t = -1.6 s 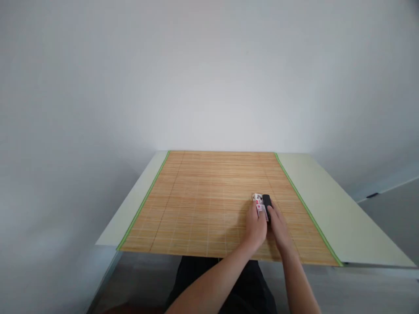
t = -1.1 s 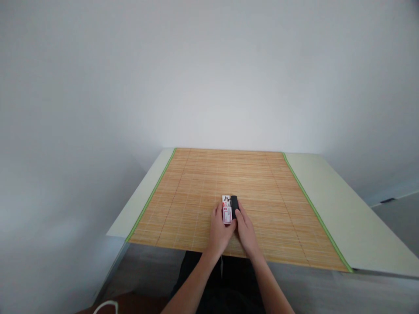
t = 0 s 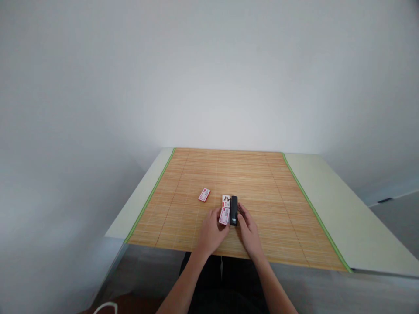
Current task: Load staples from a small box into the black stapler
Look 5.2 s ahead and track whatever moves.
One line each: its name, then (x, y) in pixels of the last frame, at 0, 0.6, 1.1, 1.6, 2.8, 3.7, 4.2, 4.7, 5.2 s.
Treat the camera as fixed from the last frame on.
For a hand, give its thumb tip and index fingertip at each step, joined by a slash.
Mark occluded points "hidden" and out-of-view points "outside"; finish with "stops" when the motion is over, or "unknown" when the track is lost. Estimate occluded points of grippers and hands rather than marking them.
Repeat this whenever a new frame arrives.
black stapler: (234, 210) (234, 210) (234, 209) (234, 208) (241, 207) stops
white staple box with red logo: hidden (226, 218) (226, 218) (226, 226) (227, 225) (232, 227) (235, 225) (241, 225) (239, 224)
small red-bordered white box: (225, 215) (195, 217) stops
small white box with dark picture: (227, 201) (227, 201) (221, 186) stops
left hand: (228, 224)/(226, 209) (207, 225)/(207, 213) (226, 201)/(227, 192) (225, 234)/(230, 217) (226, 223)/(227, 209) (225, 234)/(229, 225) (226, 233)/(227, 223) (219, 231)/(222, 222) (221, 232)/(223, 221)
right hand: (241, 215)/(239, 204) (237, 216)/(239, 203) (233, 218)/(239, 203) (238, 215)/(236, 204) (262, 207)/(260, 201) (244, 227)/(243, 234) (241, 232)/(239, 217) (250, 232)/(245, 221) (246, 232)/(243, 221)

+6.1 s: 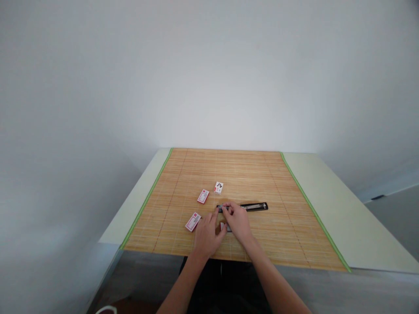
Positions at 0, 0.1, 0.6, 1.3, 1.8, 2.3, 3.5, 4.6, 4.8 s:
black stapler: (243, 208) (243, 208) (243, 208) (243, 208) (243, 208) (241, 209) (248, 219) stops
white staple box with red logo: (229, 229) (229, 229) (227, 228) (240, 227) (233, 228) (233, 227) (221, 225) stops
left hand: (224, 226)/(220, 210) (224, 229)/(220, 211) (221, 235)/(224, 226) (219, 235)/(222, 225) (226, 233)/(225, 221) (219, 219)/(221, 209) (226, 237)/(223, 217) (220, 233)/(215, 209) (215, 223)/(210, 200)
right hand: (224, 207)/(223, 208) (226, 207)/(225, 208) (229, 231)/(227, 232) (249, 235)/(245, 220) (241, 232)/(239, 219) (259, 207)/(257, 196) (250, 216)/(248, 209) (250, 219)/(246, 213) (250, 219)/(246, 214)

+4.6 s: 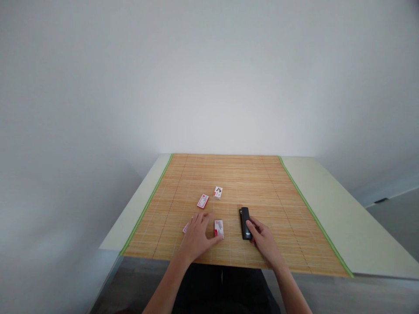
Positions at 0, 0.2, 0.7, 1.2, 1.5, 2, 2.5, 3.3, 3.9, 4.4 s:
black stapler: (245, 223) (245, 223) (245, 223) (245, 223) (245, 223) (244, 222) (209, 212) (195, 208) (195, 207) (197, 204)
white staple box with red logo: (219, 229) (219, 229) (219, 229) (219, 229) (219, 229) (220, 228) (191, 210) (189, 211) stops
small red-bordered white box: (203, 201) (203, 198) (204, 195) (203, 196) (203, 195) (201, 208) (175, 201) stops
small white box with dark picture: (218, 192) (218, 192) (218, 192) (218, 192) (218, 191) (215, 207) (187, 197) stops
left hand: (219, 238)/(215, 213) (214, 227)/(210, 205) (222, 222)/(215, 201) (228, 217)/(223, 194) (227, 207)/(223, 190) (229, 234)/(220, 207) (194, 210)/(192, 195) (187, 208)/(189, 197) stops
right hand: (249, 223)/(245, 217) (248, 222)/(245, 218) (249, 222)/(244, 217) (249, 222)/(244, 217) (248, 221)/(244, 217) (248, 220)/(244, 216) (210, 210)/(208, 207) (194, 206)/(193, 203) (194, 206)/(194, 202) (196, 210)/(199, 204)

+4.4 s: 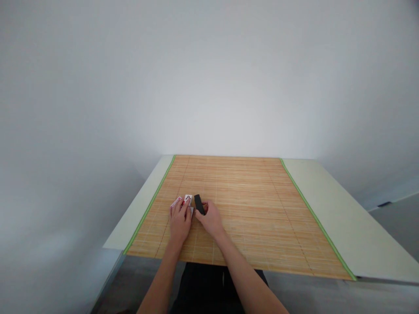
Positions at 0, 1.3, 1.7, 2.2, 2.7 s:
black stapler: (200, 205) (212, 204) (207, 205) (197, 209) (197, 208)
left hand: (189, 209)/(191, 199) (208, 222)/(212, 210) (204, 222)/(209, 212) (180, 216)/(176, 206) (183, 218)/(178, 206)
right hand: (198, 211)/(202, 205) (211, 206)/(210, 200) (204, 208)/(205, 201) (195, 199)/(197, 202) (218, 200)/(216, 196)

